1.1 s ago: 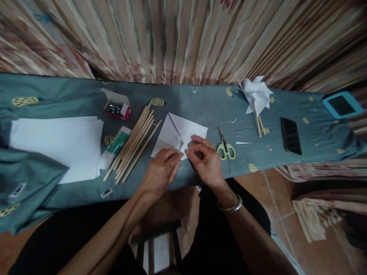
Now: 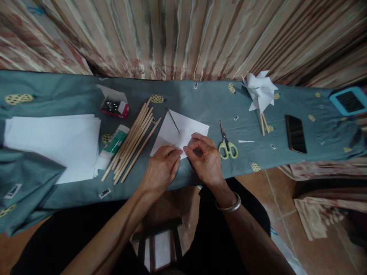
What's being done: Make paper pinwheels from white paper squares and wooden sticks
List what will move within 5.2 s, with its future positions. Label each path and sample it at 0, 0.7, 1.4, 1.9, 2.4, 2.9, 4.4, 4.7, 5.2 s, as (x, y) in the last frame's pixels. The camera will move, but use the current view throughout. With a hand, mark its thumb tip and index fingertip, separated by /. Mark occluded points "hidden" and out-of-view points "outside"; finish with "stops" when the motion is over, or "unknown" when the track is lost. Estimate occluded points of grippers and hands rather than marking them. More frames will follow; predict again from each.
white paper square with diagonal cuts: (181, 136) (180, 136) (180, 136) (181, 137) (185, 139) (187, 142) (183, 146) stops
left hand: (178, 157)/(184, 153) (179, 157)/(184, 153) (178, 158)/(184, 154) (179, 160)/(183, 156) (170, 154)/(176, 151) (169, 152)/(179, 144) (184, 174)/(188, 168) (183, 172)/(186, 167) (182, 171)/(186, 167)
right hand: (187, 148)/(188, 151) (190, 148)/(184, 142) (185, 156)/(176, 143) (193, 151)/(181, 137) (213, 135)/(213, 123) (207, 146)/(209, 136) (189, 156)/(189, 156) (186, 155)/(186, 155) (185, 155)/(186, 154)

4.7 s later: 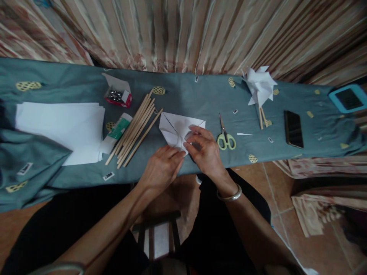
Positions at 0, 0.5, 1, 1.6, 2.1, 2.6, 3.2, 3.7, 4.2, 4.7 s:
white paper square with diagonal cuts: (181, 134) (181, 133) (181, 133) (181, 134) (181, 133) (182, 133) (184, 135) (188, 137) stops
left hand: (182, 159)/(186, 155) (182, 158)/(185, 155) (182, 158)/(186, 155) (182, 158)/(185, 155) (182, 159)/(185, 156) (182, 160)/(182, 159) (179, 158)/(182, 155) (167, 139)/(175, 137) (186, 160)/(186, 157) (183, 159)/(184, 158)
right hand: (185, 144)/(185, 144) (185, 144)/(185, 143) (185, 144)/(185, 143) (185, 143)/(183, 141) (186, 145)/(177, 141) (181, 150)/(177, 142) (198, 126)/(196, 116) (207, 144)/(207, 136) (212, 145)/(207, 139) (200, 149)/(198, 146)

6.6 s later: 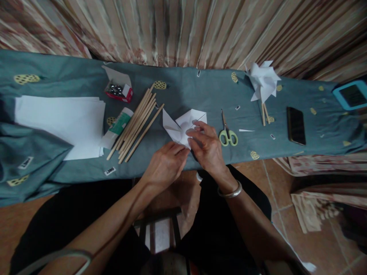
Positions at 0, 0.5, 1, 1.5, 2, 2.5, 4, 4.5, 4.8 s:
white paper square with diagonal cuts: (184, 131) (184, 130) (185, 129) (187, 131) (193, 132) (191, 139) (186, 135) stops
left hand: (184, 156)/(189, 154) (185, 156)/(188, 154) (185, 156)/(185, 155) (184, 155)/(187, 153) (176, 148)/(182, 145) (173, 135)/(179, 132) (187, 158)/(191, 150) stops
right hand: (191, 139)/(185, 135) (190, 144)/(181, 135) (184, 145)/(177, 136) (204, 123)/(198, 107) (215, 126)/(213, 116) (206, 146)/(205, 138) (195, 142)/(192, 143) (192, 140)/(190, 137) (196, 142)/(188, 138)

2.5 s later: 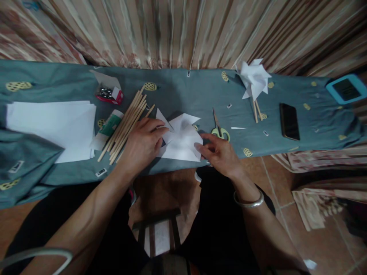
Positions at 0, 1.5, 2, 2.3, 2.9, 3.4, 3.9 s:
white paper square with diagonal cuts: (181, 138) (176, 135) stops
left hand: (163, 135)/(170, 132) (177, 158)/(181, 149) (177, 156)/(181, 152) stops
right hand: (197, 146)/(196, 137) (185, 141)/(183, 142) (182, 139)/(180, 137) (186, 141)/(179, 138) (185, 147)/(173, 138) stops

